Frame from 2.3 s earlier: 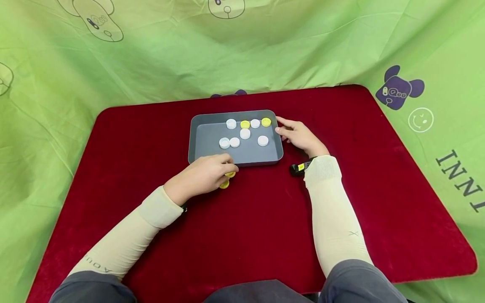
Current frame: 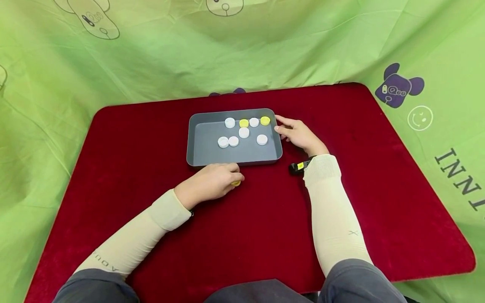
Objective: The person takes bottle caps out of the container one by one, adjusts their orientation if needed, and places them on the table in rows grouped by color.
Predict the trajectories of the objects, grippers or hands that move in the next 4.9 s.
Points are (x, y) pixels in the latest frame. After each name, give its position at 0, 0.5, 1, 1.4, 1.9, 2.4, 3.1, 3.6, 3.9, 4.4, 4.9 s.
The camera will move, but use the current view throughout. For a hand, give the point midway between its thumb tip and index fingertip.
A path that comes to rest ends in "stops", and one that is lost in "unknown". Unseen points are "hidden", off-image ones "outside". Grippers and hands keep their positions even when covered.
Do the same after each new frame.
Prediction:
left hand: (242, 185) (242, 185) (243, 185) (240, 186) (237, 180) (240, 173) (241, 168) (241, 161) (243, 158) (244, 154) (244, 144)

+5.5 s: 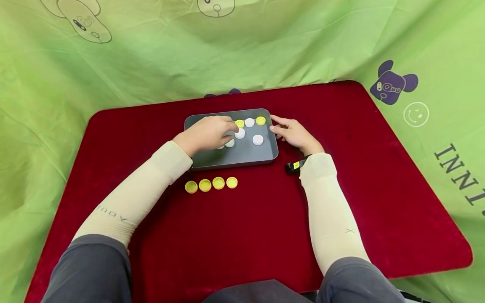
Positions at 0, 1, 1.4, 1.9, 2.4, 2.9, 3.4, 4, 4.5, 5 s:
left hand: (238, 134) (245, 127) (246, 125) (246, 125) (247, 126) (246, 126) (245, 128) (242, 126) stops

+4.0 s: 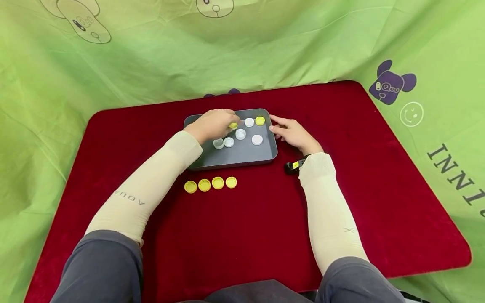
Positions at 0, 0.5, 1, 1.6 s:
left hand: (241, 126) (238, 129) (240, 129) (239, 137)

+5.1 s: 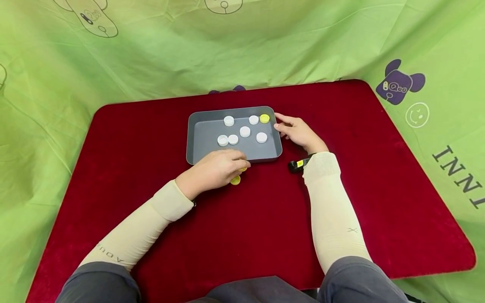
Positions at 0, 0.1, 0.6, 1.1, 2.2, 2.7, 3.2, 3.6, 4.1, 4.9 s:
yellow bottle cap: (243, 169) (244, 170) (248, 176) stops
left hand: (248, 169) (249, 170) (254, 177) (256, 179) (254, 181) (256, 181) (256, 182) (256, 182) (253, 180) (253, 173)

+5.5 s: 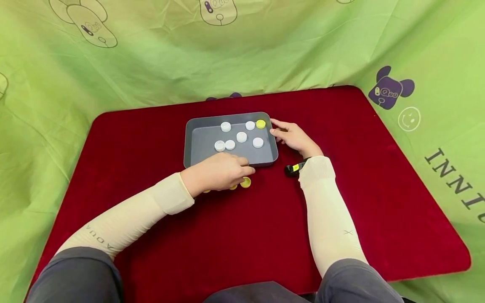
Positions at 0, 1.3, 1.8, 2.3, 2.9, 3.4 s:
left hand: (250, 175) (257, 154) (259, 147) (263, 138) (264, 127) (268, 127)

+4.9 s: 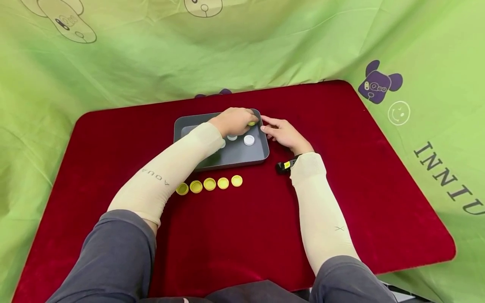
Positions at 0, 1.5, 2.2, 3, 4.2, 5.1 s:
yellow bottle cap: (252, 123) (248, 128) (246, 131) (248, 141) (249, 155) (249, 161)
left hand: (259, 125) (257, 129) (254, 133) (256, 144) (255, 156) (258, 162)

